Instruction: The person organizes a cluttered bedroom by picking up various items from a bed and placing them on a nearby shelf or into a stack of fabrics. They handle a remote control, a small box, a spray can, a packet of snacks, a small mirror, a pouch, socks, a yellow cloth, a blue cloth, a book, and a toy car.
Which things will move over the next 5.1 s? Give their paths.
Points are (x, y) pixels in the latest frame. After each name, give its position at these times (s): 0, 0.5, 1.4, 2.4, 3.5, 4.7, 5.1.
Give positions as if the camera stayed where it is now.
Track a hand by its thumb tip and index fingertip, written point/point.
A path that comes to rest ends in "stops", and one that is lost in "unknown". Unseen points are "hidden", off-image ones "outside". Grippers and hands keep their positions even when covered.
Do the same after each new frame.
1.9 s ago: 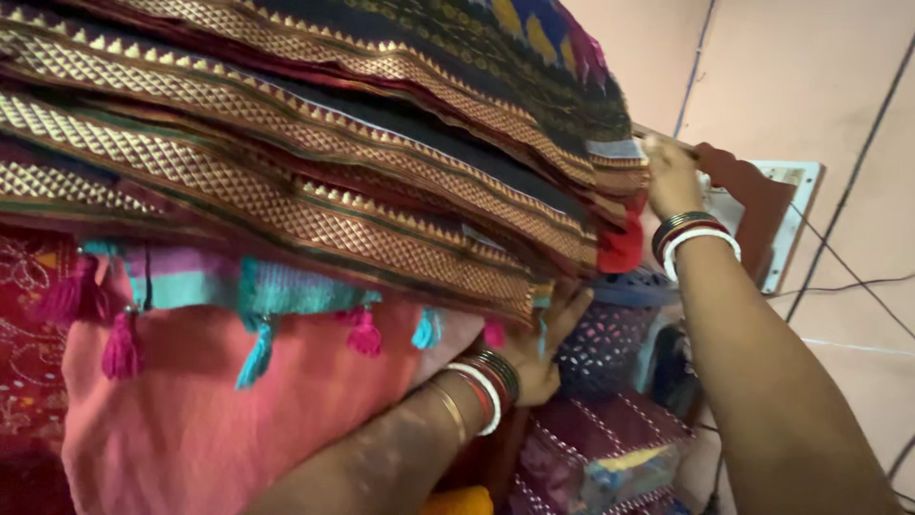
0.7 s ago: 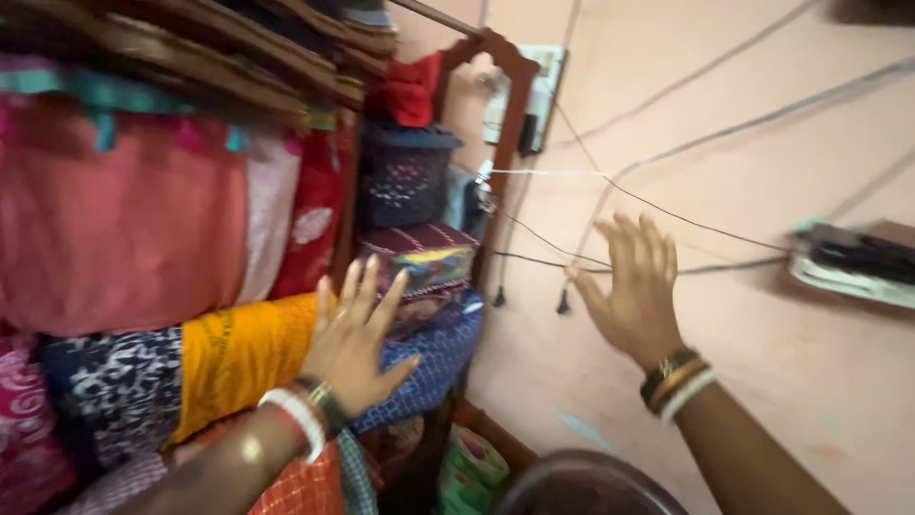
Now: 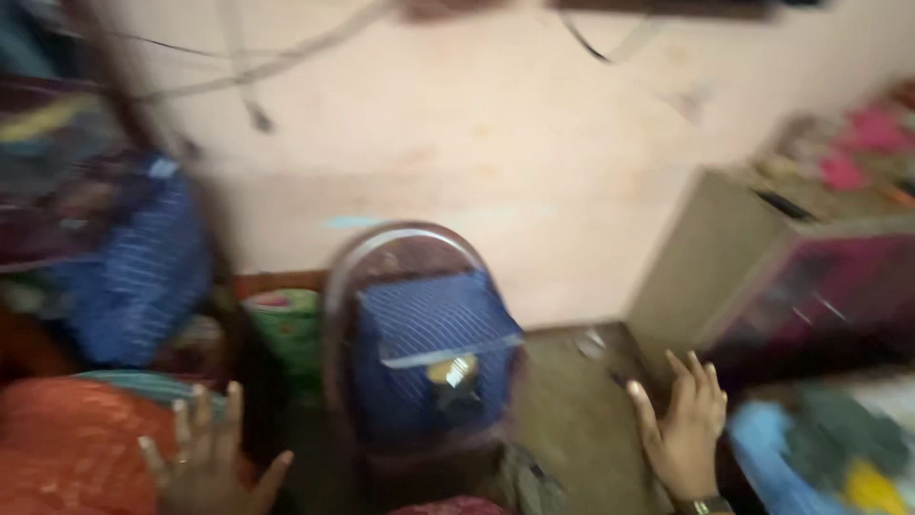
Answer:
left hand: (295, 452)/(235, 388) (492, 502)/(473, 409) outside outside outside outside outside
right hand: (631, 387)/(670, 355) outside outside outside outside outside outside

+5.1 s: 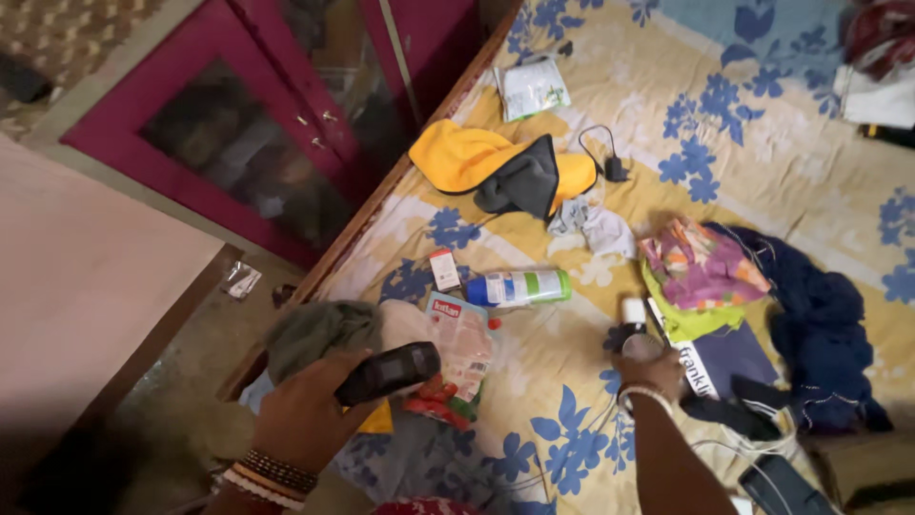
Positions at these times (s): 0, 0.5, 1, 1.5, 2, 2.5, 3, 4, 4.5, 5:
black toy car: (389, 372) (269, 402) outside outside outside outside outside (174, 55) (143, 43) (143, 43)
black and white handheld mini fan: (638, 338) (594, 364) (510, 362) (312, 280) (198, 91) outside outside outside stops
left hand: (377, 397)/(364, 349) (257, 447)/(233, 390) outside outside outside outside outside (121, 56)/(140, 38) (138, 33)/outside (308, 139)/(345, 90)
right hand: (613, 357)/(678, 348) (566, 378)/(622, 371) (482, 355)/(550, 326) (294, 326)/(353, 274) (200, 140)/(241, 80) (216, 27)/outside (212, 26)/outside (285, 401)/(322, 438) (417, 375)/(453, 391) (461, 306)/(493, 303)

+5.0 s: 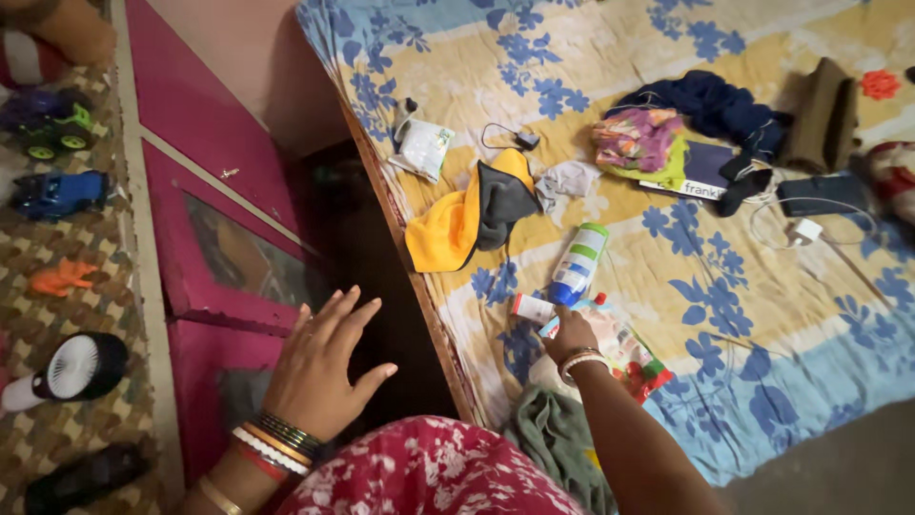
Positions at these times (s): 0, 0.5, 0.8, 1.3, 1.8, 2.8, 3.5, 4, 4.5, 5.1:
small white and red box: (533, 308) (534, 321) (519, 311) (479, 322) (429, 330) (439, 310) (441, 190) (357, 0) outside outside
blue, white and green powder bottle: (578, 265) (578, 265) (578, 265) (578, 265) (574, 273) (568, 282) (627, 270) (586, 172) (474, 70) outside
left hand: (391, 367)/(373, 297) (412, 358)/(395, 292) (430, 354)/(417, 292) (465, 352)/(460, 307) (426, 360)/(405, 327) (437, 337)/(412, 303) (451, 221)/(427, 189) (386, 60)/(367, 25) (406, 22)/(393, 7) outside
right hand: (542, 338)/(557, 310) (544, 336)/(549, 315) (524, 331)/(532, 304) (475, 349)/(477, 310) (559, 294)/(588, 282) (539, 311)/(572, 306) (655, 269)/(662, 271) (659, 152)/(648, 158) (546, 36)/(535, 40) outside

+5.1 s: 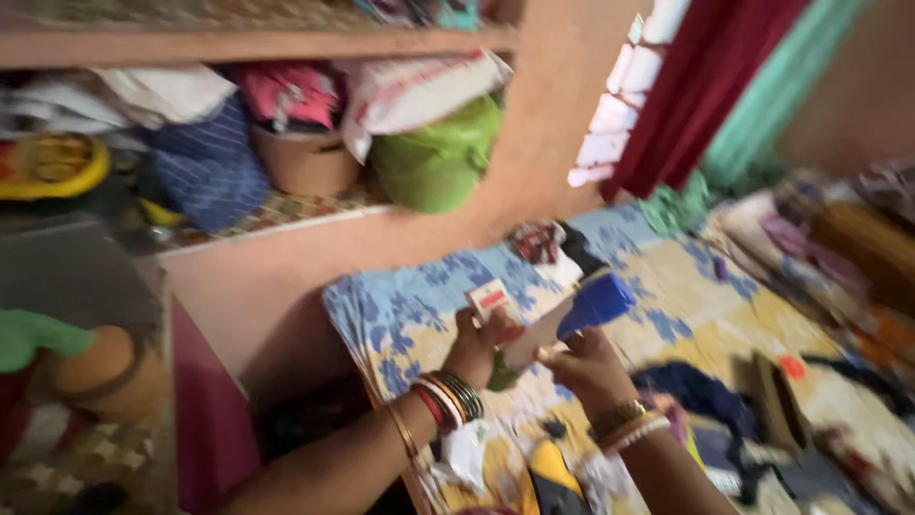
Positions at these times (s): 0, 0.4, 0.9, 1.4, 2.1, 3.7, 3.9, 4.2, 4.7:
small white and red box: (492, 302) (456, 197) outside (298, 14) (316, 27) hidden hidden hidden hidden
blue, white and green powder bottle: (560, 326) (512, 221) (477, 56) outside outside hidden hidden hidden hidden
black charger with cord: (568, 458) (568, 458) (568, 458) (568, 458) (568, 458) (568, 458) (568, 458) (568, 458) (615, 496)
left hand: (500, 312)/(486, 313) (468, 215)/(454, 197) outside (294, 25)/outside (293, 24)/(295, 28) unknown
right hand: (541, 353)/(548, 325) (497, 220)/(498, 212) (442, 43)/(453, 46) outside outside (498, 128)/(512, 92) (574, 234)/(587, 213) (595, 412)/(613, 399) (601, 513)/(612, 471)

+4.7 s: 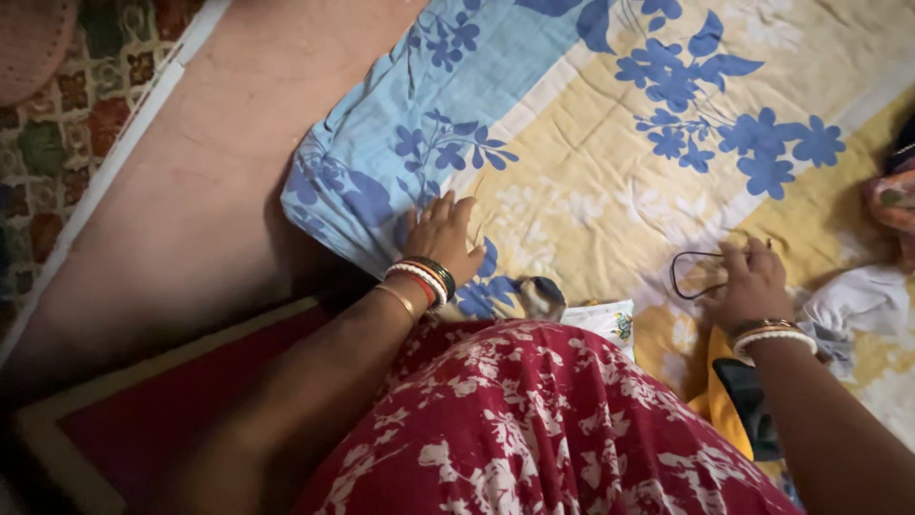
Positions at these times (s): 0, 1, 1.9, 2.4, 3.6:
black charger with cord: (722, 272) (574, 286) (586, 249) (577, 260) outside
green and white snack packet: (603, 325) hidden (491, 218) (464, 211) (363, 222)
left hand: (480, 249)/(468, 199) (483, 262)/(480, 213) (494, 265)/(461, 197) (440, 242)/(396, 207) (97, 154)/outside
right hand: (703, 296)/(722, 245) (567, 326)/(565, 294) (572, 198)/(568, 198) (571, 225)/(569, 218) outside

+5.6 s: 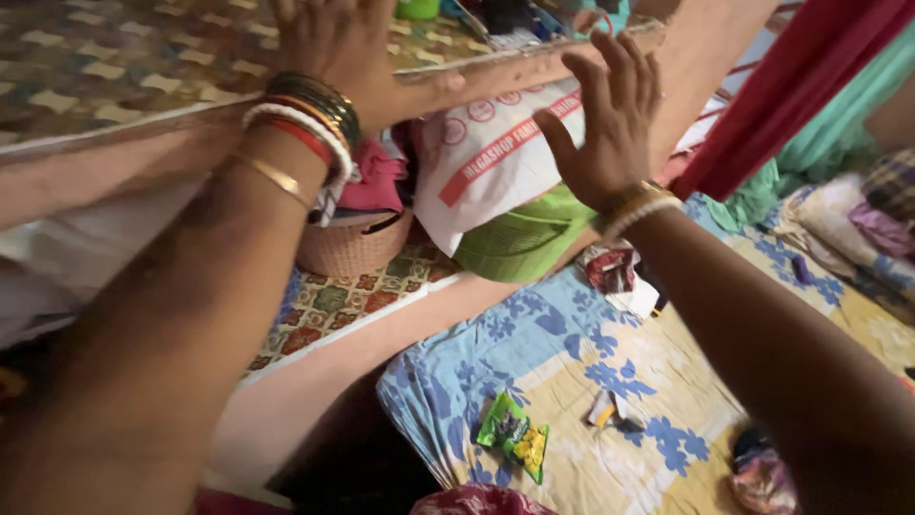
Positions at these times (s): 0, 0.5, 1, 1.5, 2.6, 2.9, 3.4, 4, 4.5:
black garment with yellow stripe: (653, 290) (653, 290) (653, 290) (653, 290) (690, 434) outside outside outside outside
white cloth: (635, 298) (635, 298) (635, 298) (635, 298) (707, 472) outside outside stops
grey and red garment: (609, 267) (609, 267) (609, 267) (609, 267) (648, 427) outside outside stops
right hand: (542, 117)/(573, 61) (751, 297)/(787, 279) (707, 420)/(734, 405) (655, 349)/(697, 356) (689, 505)/(695, 492) outside outside outside outside/(779, 474)

